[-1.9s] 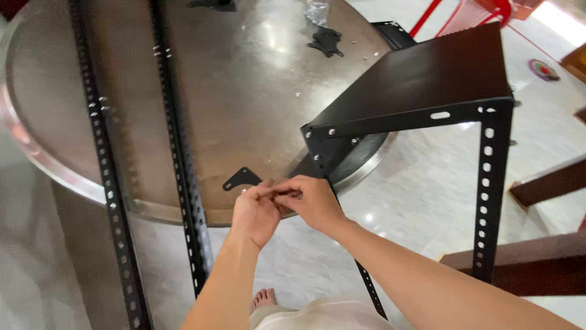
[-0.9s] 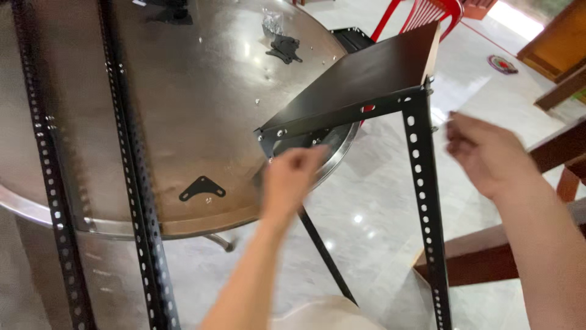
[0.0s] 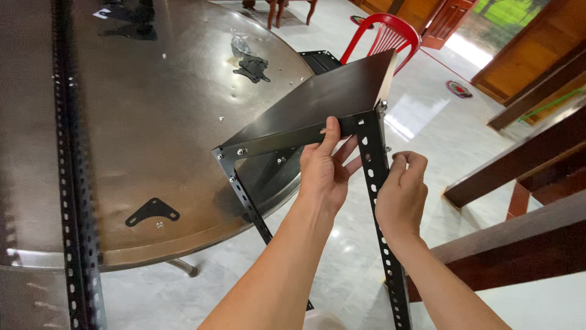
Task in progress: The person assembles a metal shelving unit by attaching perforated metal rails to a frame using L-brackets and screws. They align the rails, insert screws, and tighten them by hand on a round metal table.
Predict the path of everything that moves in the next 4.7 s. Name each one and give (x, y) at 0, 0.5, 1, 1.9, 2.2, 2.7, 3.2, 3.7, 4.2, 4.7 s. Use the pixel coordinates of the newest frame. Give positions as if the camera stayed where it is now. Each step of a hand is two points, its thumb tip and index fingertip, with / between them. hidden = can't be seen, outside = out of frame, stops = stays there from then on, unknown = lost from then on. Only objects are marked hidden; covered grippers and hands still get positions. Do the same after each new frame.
black metal shelf frame with perforated legs: (320, 105) (319, 108) (328, 105) (336, 105) stops
black triangular corner bracket: (153, 210) (153, 210) (153, 210) (153, 210) (153, 210) (153, 210) (175, 195) (180, 196) (300, 135) (324, 142)
left hand: (334, 119)/(336, 126) (352, 132)/(339, 134) (356, 130)/(347, 136) (357, 129)/(353, 138) (357, 128)/(346, 131) (348, 132)/(340, 142) (174, 198)/(160, 189) (174, 203)/(159, 199) (278, 150)/(275, 151) (332, 146)/(337, 165)
right hand: (401, 157)/(397, 159) (374, 141)/(363, 140) (369, 134)/(363, 144) (364, 123)/(362, 135) (364, 122)/(362, 132) (360, 122)/(350, 135) (384, 116)/(369, 127) (384, 141)/(370, 133) (382, 148)/(371, 138) (381, 145)/(372, 139)

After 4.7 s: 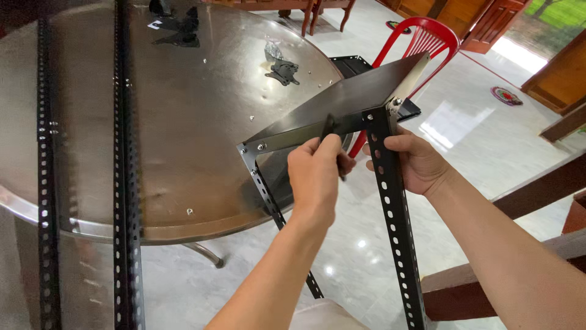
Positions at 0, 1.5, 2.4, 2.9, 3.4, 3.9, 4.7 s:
black metal shelf frame with perforated legs: (346, 103) (350, 106) (340, 99) (330, 96) (337, 95) (325, 120) (337, 90)
black triangular corner bracket: (331, 136) (369, 125) (358, 116) (351, 117) (361, 119) (355, 131) (367, 116)
left hand: (334, 137)/(339, 155) (371, 128)/(364, 137) (361, 119)/(366, 115) (356, 122)/(365, 122) (359, 120)/(370, 120) (369, 152)/(379, 152) (356, 116)/(362, 117)
right hand: (385, 138)/(377, 133) (392, 138)/(375, 127) (402, 125)/(386, 120) (369, 134)/(383, 119) (280, 209)/(282, 199) (204, 211)/(205, 210) (381, 172)/(372, 164)

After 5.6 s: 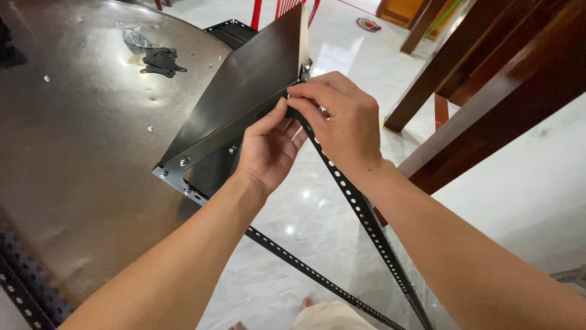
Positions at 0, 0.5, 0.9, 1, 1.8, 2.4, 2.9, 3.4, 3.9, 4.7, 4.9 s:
black metal shelf frame with perforated legs: (247, 92) (246, 88) (244, 85) (244, 84) (243, 85) (244, 84) (242, 82) (241, 83) (239, 83) stops
small silver nut: (288, 95) (283, 95) (279, 95) (282, 95) hidden hidden (277, 93) (275, 94) (273, 91) (271, 92) (268, 93)
left hand: (281, 99)/(292, 97) (275, 96)/(290, 94) (274, 95)/(288, 95) (275, 95)/(289, 95) (273, 94)/(286, 93) (273, 95)/(288, 92) (272, 96)/(285, 95) (269, 95)/(284, 94) (269, 94)/(282, 92) (268, 93)/(280, 88) (268, 93)/(280, 87)
right hand: (295, 99)/(294, 89) (294, 100)/(288, 91) (290, 103)/(291, 90) (287, 105)/(293, 90) (290, 101)/(289, 94) (289, 100)/(288, 86) (287, 100)/(291, 87) (285, 101)/(285, 89) (283, 97)/(284, 88) stops

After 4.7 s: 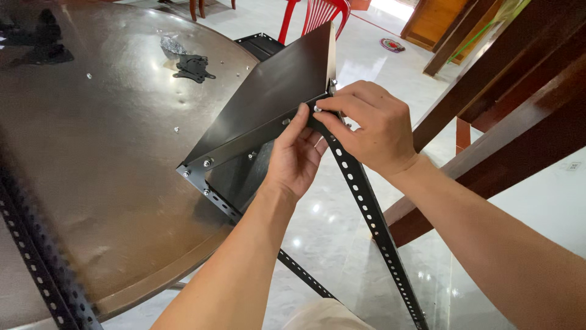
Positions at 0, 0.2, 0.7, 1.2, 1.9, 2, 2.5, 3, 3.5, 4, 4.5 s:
right hand: (321, 111)/(325, 103) (321, 111)/(323, 103) (318, 115)/(312, 106) (314, 116)/(321, 105) (316, 114)/(318, 103) (314, 113)/(324, 105) (314, 116)/(315, 100) (317, 115)/(320, 107) (323, 120)/(323, 104) (318, 123)/(323, 113) (317, 116)/(326, 112)

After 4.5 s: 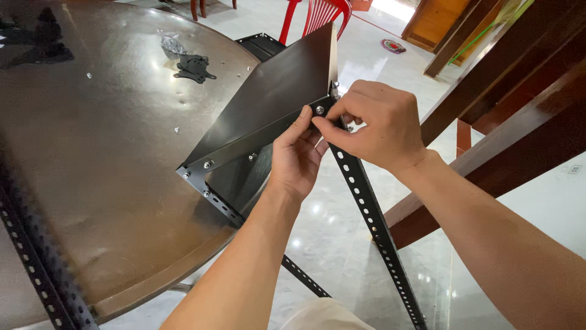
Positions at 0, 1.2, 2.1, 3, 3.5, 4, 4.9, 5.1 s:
left hand: (304, 108)/(317, 107) (305, 107)/(322, 110) (298, 107)/(323, 111) (306, 111)/(325, 116) (296, 108)/(327, 110) (297, 111)/(323, 112) (297, 109)/(328, 112) (299, 110)/(328, 113)
right hand: (323, 118)/(333, 114) (321, 116)/(322, 109) (320, 121)/(323, 109) (328, 116)/(333, 113) (325, 115)/(327, 108) (323, 116)/(336, 113) (327, 121)/(336, 98) (332, 118)/(332, 103)

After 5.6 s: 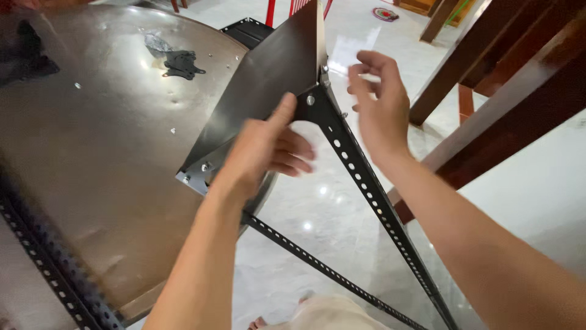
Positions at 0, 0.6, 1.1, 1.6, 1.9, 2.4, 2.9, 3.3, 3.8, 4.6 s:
black metal shelf frame with perforated legs: (266, 84) (288, 88) (286, 98) stops
small silver screw: (173, 130) (173, 130) (173, 130) (173, 130) (184, 127) (209, 118) hidden hidden hidden hidden
left hand: (279, 95)/(305, 133) (287, 94)/(278, 97) (204, 87)/(218, 100) (126, 122)/(133, 125) (140, 126)/(142, 126) (113, 112)/(93, 96) (99, 99)/(105, 91) (111, 110)/(117, 99) stops
right hand: (349, 80)/(353, 70) (341, 60)/(314, 82) (217, 68)/(216, 64) (197, 129)/(199, 125) (195, 138)/(194, 131) (216, 121)/(213, 123) (223, 89)/(224, 93) (240, 81)/(257, 79) (237, 53)/(234, 59) (220, 78)/(214, 78)

